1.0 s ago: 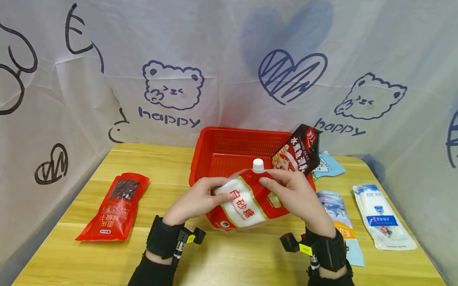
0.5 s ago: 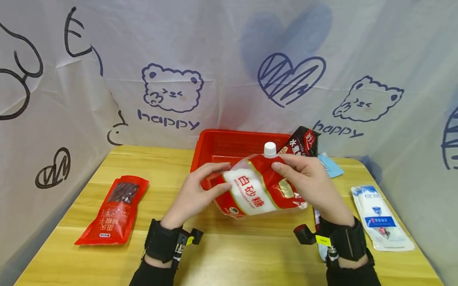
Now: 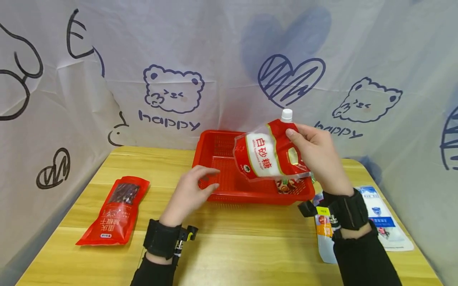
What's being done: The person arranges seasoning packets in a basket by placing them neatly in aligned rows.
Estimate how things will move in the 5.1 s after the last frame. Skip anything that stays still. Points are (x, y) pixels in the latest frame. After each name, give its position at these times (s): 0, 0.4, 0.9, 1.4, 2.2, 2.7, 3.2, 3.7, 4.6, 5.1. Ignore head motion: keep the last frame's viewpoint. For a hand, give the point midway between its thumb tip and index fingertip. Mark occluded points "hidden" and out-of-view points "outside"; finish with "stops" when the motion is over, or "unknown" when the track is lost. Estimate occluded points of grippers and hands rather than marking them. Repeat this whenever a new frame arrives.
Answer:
red dried chili packet: (117, 212) (117, 212) (117, 212) (117, 212) (117, 212) (117, 212) (117, 212) (117, 212) (117, 212) (127, 213)
left hand: (218, 177) (220, 190) (220, 190) (220, 191) (220, 191) (220, 191) (220, 191) (220, 191) (157, 177) (120, 188)
right hand: (281, 128) (278, 133) (280, 141) (280, 142) (278, 132) (255, 160) (238, 191) (237, 192) unknown

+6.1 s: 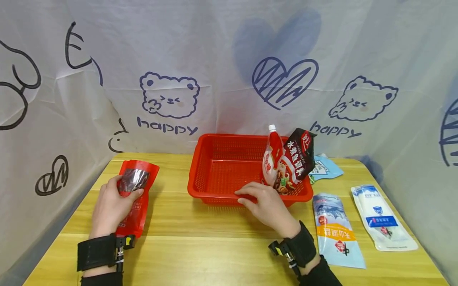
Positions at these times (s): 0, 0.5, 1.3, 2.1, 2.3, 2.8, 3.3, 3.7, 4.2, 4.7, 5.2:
red dried chili packet: (135, 200) (150, 179) (199, 178) (226, 190) (229, 194) (231, 192) (228, 188) (227, 188) (228, 191) (229, 204) (230, 200)
left hand: (134, 182) (146, 164) (195, 167) (230, 185) (235, 190) (237, 190) (215, 176) (215, 180) (217, 188) (222, 199) (221, 180)
right hand: (235, 194) (235, 194) (235, 194) (251, 170) (249, 172) (251, 175) (258, 171) (259, 170) (254, 173) (240, 197) (241, 194)

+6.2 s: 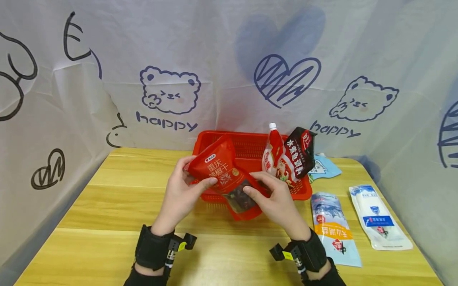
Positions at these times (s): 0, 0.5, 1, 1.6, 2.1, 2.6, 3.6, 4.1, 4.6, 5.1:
red dried chili packet: (229, 178) (230, 187) (232, 204) (236, 193) (241, 184) (239, 190) (246, 176) (247, 151) (250, 163) (255, 164)
left hand: (208, 168) (214, 175) (223, 188) (223, 180) (227, 186) (227, 192) (215, 169) (214, 183) (214, 190) (214, 191)
right hand: (243, 181) (243, 178) (240, 188) (248, 179) (254, 171) (256, 172) (264, 160) (251, 138) (251, 148) (253, 145)

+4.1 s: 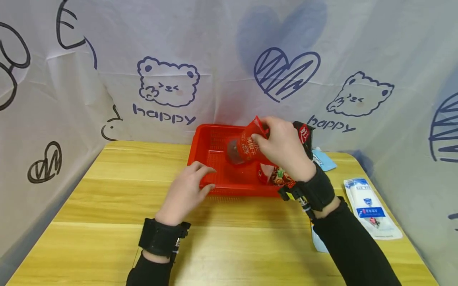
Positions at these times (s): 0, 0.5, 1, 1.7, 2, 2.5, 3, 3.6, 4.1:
red dried chili packet: (247, 145) (249, 157) (254, 158) stops
light blue and orange salt packet: (318, 237) (318, 237) (318, 237) (318, 237) (318, 237) (318, 237) (333, 225) (332, 225) (344, 227)
right hand: (252, 133) (250, 142) (252, 140) (256, 129) (288, 130) (317, 167) (321, 190) (319, 188) (327, 181)

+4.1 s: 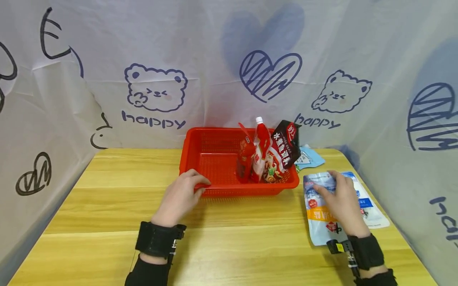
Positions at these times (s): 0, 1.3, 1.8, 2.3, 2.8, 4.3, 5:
light blue and orange salt packet: (323, 211) (235, 184) (228, 178) (224, 177) (224, 187) (221, 173) (219, 185)
left hand: (206, 186) (214, 186) (227, 182) (220, 182) (215, 192) (208, 177) (208, 185)
right hand: (316, 176) (239, 152) (230, 154) (228, 156) (224, 170) (237, 157) (227, 176)

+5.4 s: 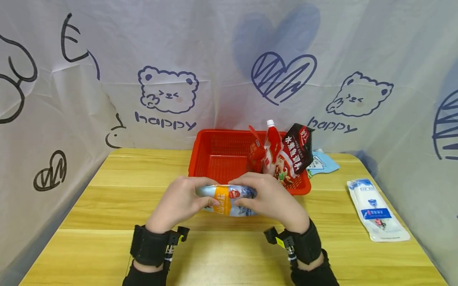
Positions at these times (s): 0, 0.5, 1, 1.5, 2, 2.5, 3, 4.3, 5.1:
light blue and orange salt packet: (225, 199) (225, 195) (227, 176) (226, 175) (225, 186) (224, 196) (222, 198) (215, 170) (231, 159)
left hand: (218, 194) (216, 182) (208, 171) (207, 174) (208, 180) (212, 184) (214, 182) (207, 146) (229, 140)
right hand: (230, 191) (231, 188) (237, 175) (237, 174) (228, 179) (222, 188) (220, 190) (257, 184) (258, 187)

